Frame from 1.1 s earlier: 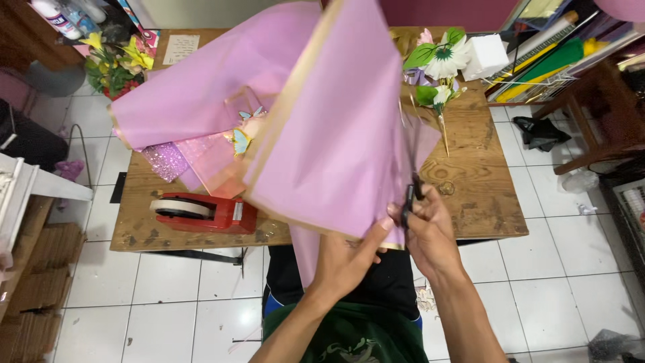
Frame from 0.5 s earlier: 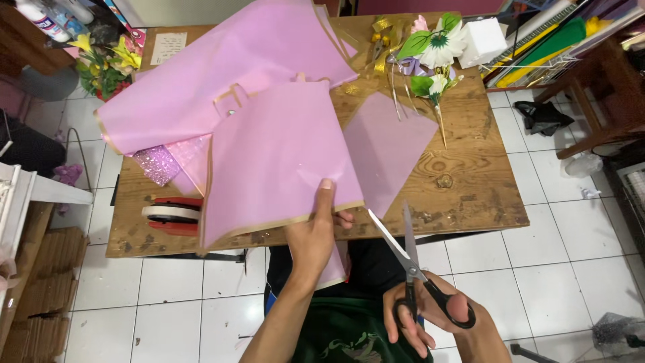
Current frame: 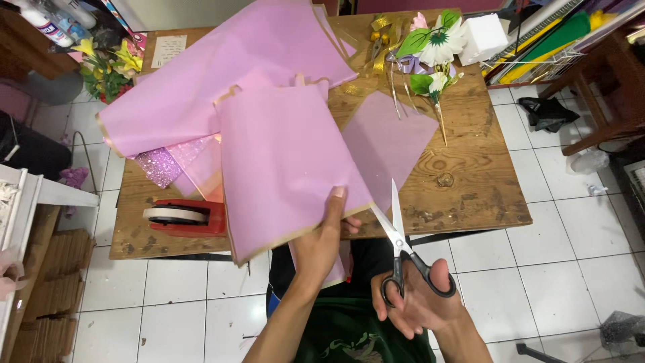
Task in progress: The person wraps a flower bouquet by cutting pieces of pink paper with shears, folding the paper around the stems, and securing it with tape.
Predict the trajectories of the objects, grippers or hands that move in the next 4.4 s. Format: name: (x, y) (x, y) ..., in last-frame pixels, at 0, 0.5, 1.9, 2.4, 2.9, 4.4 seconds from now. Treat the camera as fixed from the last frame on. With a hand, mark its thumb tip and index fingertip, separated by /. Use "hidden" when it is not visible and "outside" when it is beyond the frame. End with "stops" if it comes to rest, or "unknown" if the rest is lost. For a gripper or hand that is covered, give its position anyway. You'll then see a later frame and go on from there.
black-handled scissors: (401, 245) (385, 221) (452, 152) (500, 142) (456, 156) (480, 194)
folded pink paper sheet with gold trim: (287, 166) (291, 175) (347, 182) (435, 147) (399, 147) (408, 145)
left hand: (339, 189)/(346, 202) (355, 206)/(360, 242) (393, 234)/(377, 263) (408, 179)/(383, 206) (407, 219)/(404, 206) (393, 202)/(390, 201)
right hand: (441, 267)/(396, 310) (419, 234)/(386, 278) (461, 163)/(400, 170) (462, 155)/(495, 158) (440, 181)/(463, 168) (466, 210)/(499, 241)

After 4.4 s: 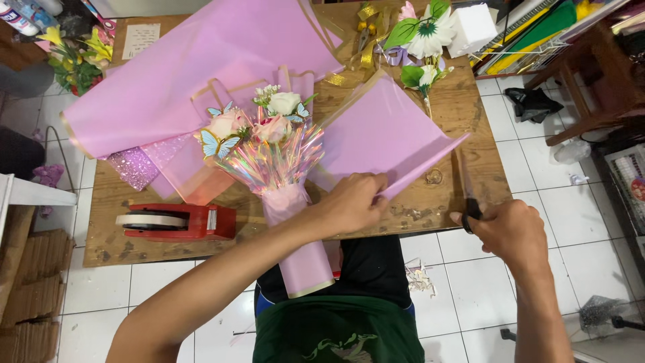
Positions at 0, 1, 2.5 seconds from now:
folded pink paper sheet with gold trim: (395, 143) (392, 164) (384, 185)
left hand: (381, 203)/(377, 202) (415, 207)/(404, 192) (423, 316)/(416, 317)
right hand: (454, 209)/(487, 240) (434, 180)/(412, 189) (389, 247)/(393, 235)

